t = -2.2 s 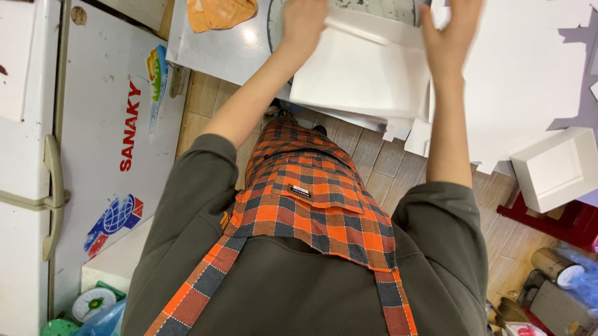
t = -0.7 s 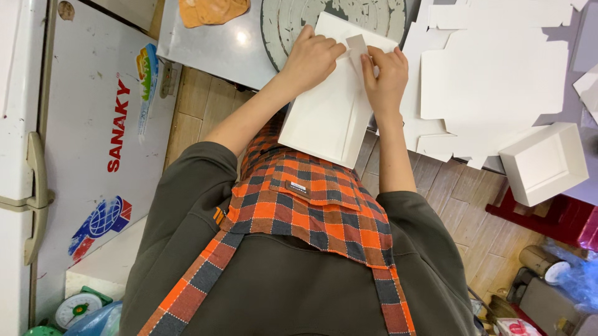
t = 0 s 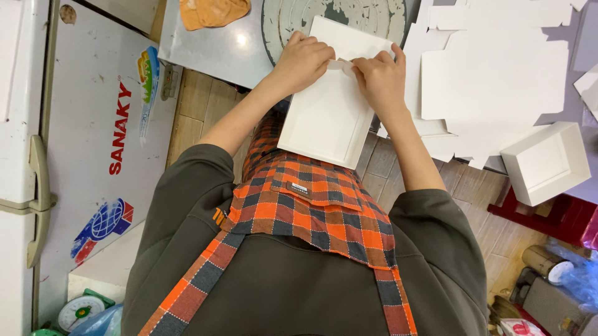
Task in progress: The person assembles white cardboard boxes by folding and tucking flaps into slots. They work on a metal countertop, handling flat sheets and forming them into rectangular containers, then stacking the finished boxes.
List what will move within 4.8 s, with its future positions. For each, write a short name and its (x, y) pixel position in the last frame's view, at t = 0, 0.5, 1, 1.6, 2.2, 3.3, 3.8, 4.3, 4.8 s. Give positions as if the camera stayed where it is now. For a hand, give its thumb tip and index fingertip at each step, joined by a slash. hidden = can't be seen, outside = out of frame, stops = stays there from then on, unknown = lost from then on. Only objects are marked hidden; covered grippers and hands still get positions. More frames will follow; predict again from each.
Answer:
white cardboard box: (333, 98) (332, 94) (331, 92) (333, 103) (333, 105) (332, 111) (328, 113) (329, 114) (330, 119)
left hand: (327, 59)/(329, 59) (329, 72)/(332, 69) (297, 68)/(290, 51) (305, 67)/(305, 45) (322, 68)/(322, 47) (313, 72)/(304, 49) (310, 71)/(304, 64) (303, 70)/(311, 70) (313, 84)/(308, 77)
right hand: (355, 65)/(357, 64) (362, 79)/(376, 61) (376, 91)/(382, 75) (377, 82)/(378, 73) (373, 74)/(375, 64) (363, 83)/(374, 74) (366, 81)/(369, 80) (368, 82)/(369, 81) (364, 94)/(369, 83)

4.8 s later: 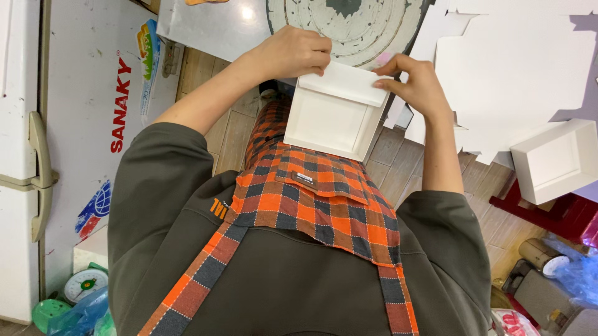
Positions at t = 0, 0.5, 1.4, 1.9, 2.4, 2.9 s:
white cardboard box: (338, 110) (336, 110) (339, 110) (338, 104) (337, 105) (329, 96)
left hand: (322, 73)/(317, 65) (321, 104)/(332, 66) (346, 77)/(345, 70) (335, 61)/(338, 51) (339, 56)/(337, 50) (331, 36)/(330, 22)
right hand: (376, 85)/(381, 73) (358, 117)/(366, 58) (369, 87)/(367, 63) (359, 73)/(365, 62) (357, 63)/(367, 63) (332, 41)/(345, 40)

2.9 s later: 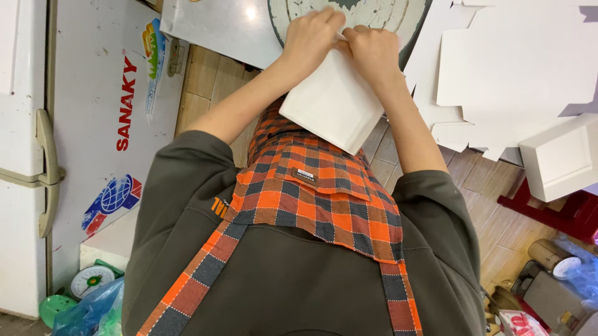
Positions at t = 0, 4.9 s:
white cardboard box: (335, 98) (368, 38)
left hand: (337, 38)/(336, 24) outside
right hand: (338, 42)/(352, 41) outside

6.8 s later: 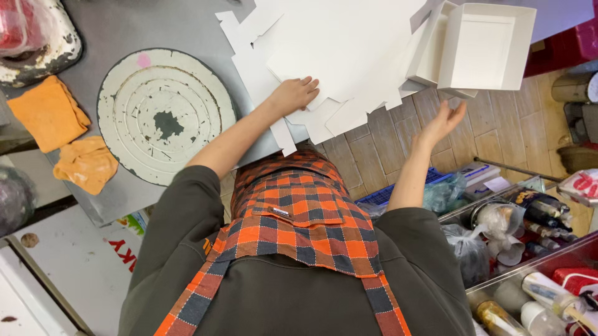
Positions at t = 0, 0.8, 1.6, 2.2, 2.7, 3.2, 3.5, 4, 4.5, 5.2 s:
flat white die-cut cardboard sheet: (336, 42) (276, 43) (172, 82) (186, 70) (173, 61) (174, 51) (173, 47) (177, 42) (216, 60) (214, 85)
round chipped metal turntable: (166, 118) (166, 118) (166, 118) (166, 118) (166, 118) (166, 118) (166, 118) (166, 108) (116, 85) (111, 71)
left hand: (304, 106)/(317, 88) outside (161, 165)/(162, 122) (156, 99)/(154, 72) (168, 115)/(163, 90) (165, 63)/(166, 45) (168, 56)/(152, 27) (197, 69)/(183, 24) (202, 68)/(176, 31) (201, 65)/(174, 30)
right hand: (446, 103)/(465, 102) (369, 101)/(413, 89) (250, 121)/(221, 103) (288, 36)/(288, 26) (202, 111)/(196, 93) (194, 58)/(177, 44) (177, 63)/(179, 27) (189, 64)/(194, 29) (202, 80)/(193, 50) (238, 122)/(206, 108)

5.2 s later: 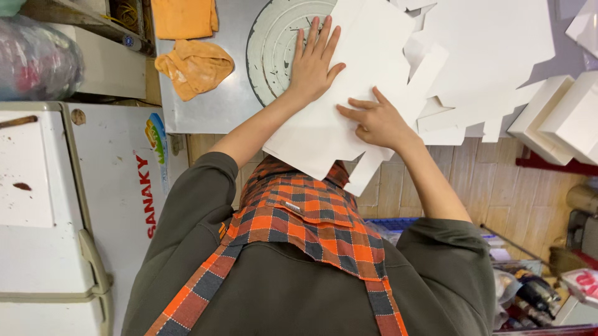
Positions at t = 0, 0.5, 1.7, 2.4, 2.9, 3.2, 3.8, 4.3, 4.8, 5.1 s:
flat white die-cut cardboard sheet: (355, 89) (354, 89) (348, 69) (319, 74) (313, 77) (311, 72) (306, 64) (315, 72) (319, 86) (305, 84)
round chipped metal turntable: (280, 51) (289, 44) hidden (298, 128) (298, 128) (298, 128) (298, 128) (346, 91) hidden hidden
left hand: (343, 65)/(336, 27) (344, 53)/(353, 27) (284, 82)/(290, 67) (301, 120)/(308, 97) (303, 88)/(314, 62) (329, 84)/(326, 54) (270, 77)/(262, 45) (291, 114)/(291, 105) (285, 130)/(271, 105) (306, 151)/(310, 95)
right hand: (363, 129)/(339, 108) (390, 156)/(380, 101) (391, 72)/(373, 72) (334, 128)/(335, 105) (327, 94)/(325, 70) (329, 94)/(333, 67) (318, 100)/(329, 64) (301, 123)/(303, 111) (377, 111)/(380, 94) (362, 109)/(378, 95)

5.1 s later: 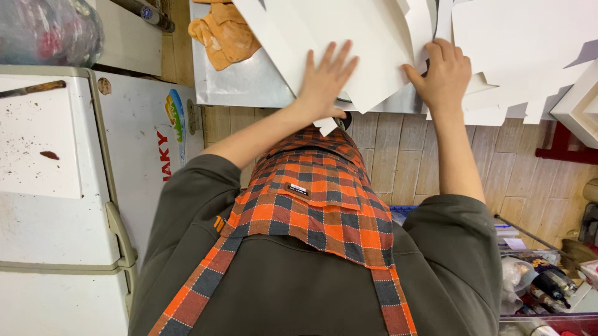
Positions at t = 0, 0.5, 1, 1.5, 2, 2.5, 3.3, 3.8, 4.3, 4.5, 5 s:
flat white die-cut cardboard sheet: (346, 42) (355, 44) (353, 26) (355, 22) (350, 34) (355, 19) (380, 36) (364, 35) (366, 37) (364, 39) (359, 25)
round chipped metal turntable: hidden hidden (343, 81) (343, 81) (343, 81) (343, 81) (309, 3) hidden hidden hidden (350, 75)
left hand: (344, 118)/(351, 55) (329, 92)/(345, 75) (334, 29)/(319, 10) (345, 62)/(350, 16) (334, 93)/(335, 72) (350, 42)/(359, 4) outside outside outside (308, 53)/(334, 41) (337, 39)/outside
right hand: (407, 70)/(428, 52) (397, 53)/(389, 31) (394, 70)/(403, 52) (357, 63)/(376, 25) (350, 91)/(359, 76) (357, 47)/(371, 13) (369, 45)/(368, 21) (350, 72)/(342, 58) (380, 110)/(382, 55) (378, 102)/(380, 61) (387, 51)/(418, 22)

